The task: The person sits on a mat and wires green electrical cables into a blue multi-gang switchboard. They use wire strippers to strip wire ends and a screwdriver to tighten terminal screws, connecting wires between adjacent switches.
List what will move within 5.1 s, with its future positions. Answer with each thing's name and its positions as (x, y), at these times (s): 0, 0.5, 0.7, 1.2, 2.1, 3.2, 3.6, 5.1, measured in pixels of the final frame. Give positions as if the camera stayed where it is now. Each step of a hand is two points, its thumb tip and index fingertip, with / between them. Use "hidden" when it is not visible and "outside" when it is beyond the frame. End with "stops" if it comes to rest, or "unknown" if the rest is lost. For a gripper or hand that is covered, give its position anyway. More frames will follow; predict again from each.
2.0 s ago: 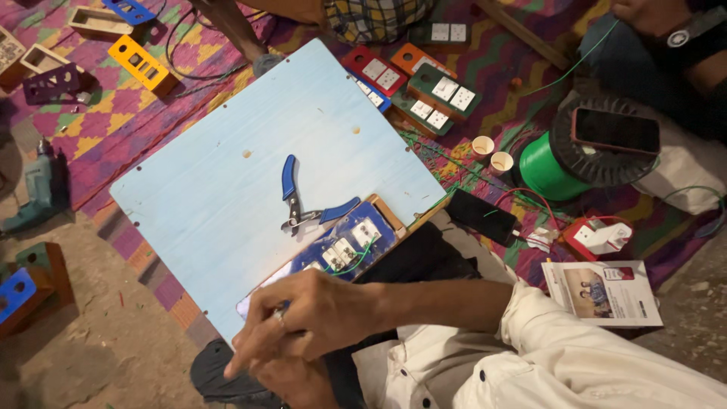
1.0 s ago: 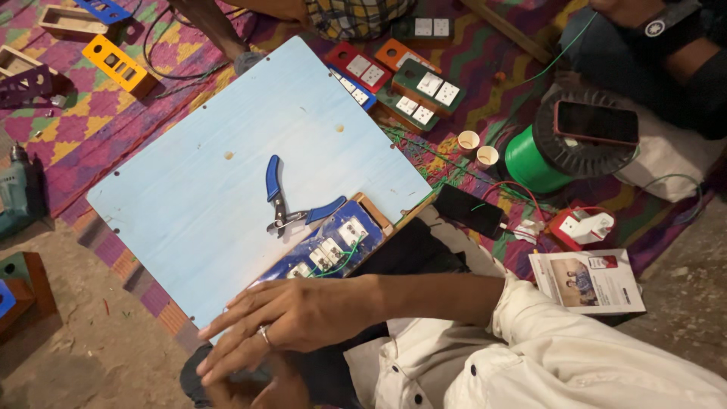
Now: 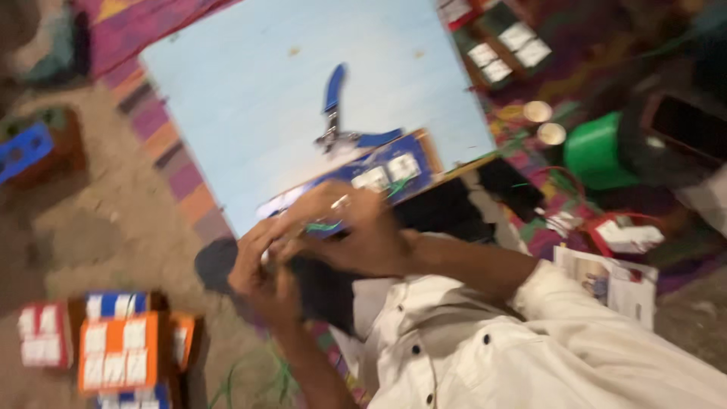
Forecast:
blue-handled wire stripper: (337, 128) (337, 128) (337, 128) (337, 128) (337, 128) (418, 261) (420, 207) (322, 92)
orange-handled screwdriver: (268, 257) (355, 288) (381, 297) (375, 290) (307, 178) (307, 178) (307, 178) (346, 137)
green electrical wire: hidden (328, 254) (323, 252) (325, 247) (295, 153) (311, 201) (262, 191) (277, 205)
left hand: (279, 244)/(275, 232) (350, 291)/(348, 280) (345, 264)/(355, 261) (326, 267)/(352, 243) (360, 219)/(348, 201) (355, 251)/(363, 237) (349, 199)/(350, 193) (349, 221)/(348, 191)
right hand: (296, 248)/(293, 222) (385, 372)/(372, 377) (382, 312)/(397, 301) (359, 293)/(378, 297) (350, 129)/(331, 52) (407, 273)/(413, 256) (402, 219)/(405, 181) (356, 135)/(360, 132)

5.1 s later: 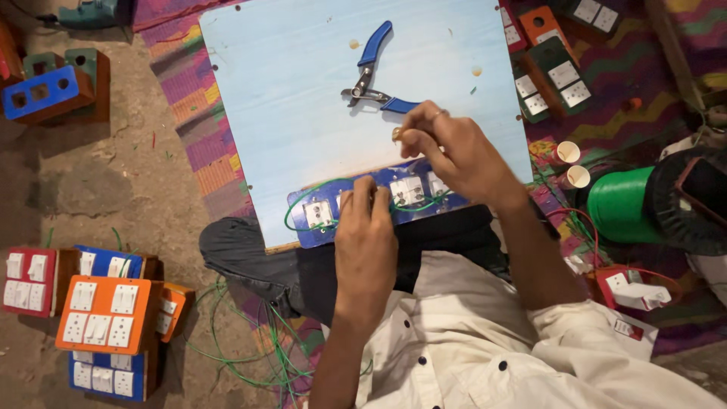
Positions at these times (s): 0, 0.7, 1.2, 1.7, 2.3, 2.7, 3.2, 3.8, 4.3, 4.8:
orange-handled screwdriver: (399, 135) (397, 148) (391, 152) (393, 151) (458, 176) (421, 205) (421, 209) (408, 211) (406, 220) (415, 223)
green electrical wire: (309, 191) (311, 186) (308, 197) (296, 206) (296, 198) (294, 200) (294, 201) (293, 204) (305, 219) (298, 214)
left hand: (378, 220)/(384, 190) (385, 217)/(393, 192) (386, 206)/(388, 165) (383, 200)/(373, 200) (385, 207)/(383, 197) (396, 204)/(386, 193) (393, 204)/(389, 195) (393, 206)/(388, 193) (393, 210)/(387, 195) (407, 221)/(386, 194)
right hand: (405, 136)/(406, 133) (403, 148)/(411, 141) (397, 150)/(403, 144) (397, 150)/(401, 141) (427, 181)/(468, 160) (403, 197)/(421, 183) (415, 204)/(411, 189) (407, 220)/(398, 203) (400, 216)/(403, 197) (405, 224)/(411, 203)

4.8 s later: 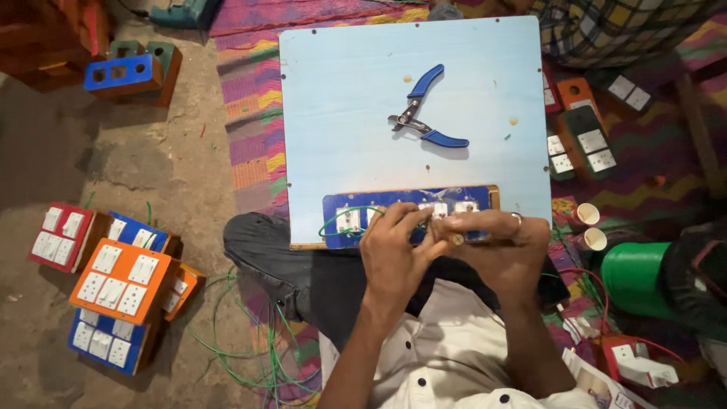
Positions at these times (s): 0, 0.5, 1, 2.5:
orange-handled screwdriver: (454, 237) (456, 224) (453, 222) (425, 169)
green electrical wire: (344, 211) (347, 216) (347, 220) (377, 206)
left hand: (442, 238)/(427, 209) (433, 223)/(428, 211) (435, 225)/(430, 211) (425, 272)/(423, 264)
right hand: (443, 238)/(454, 218) (456, 223)/(457, 209) (454, 225)/(447, 206) (440, 167)/(447, 149)

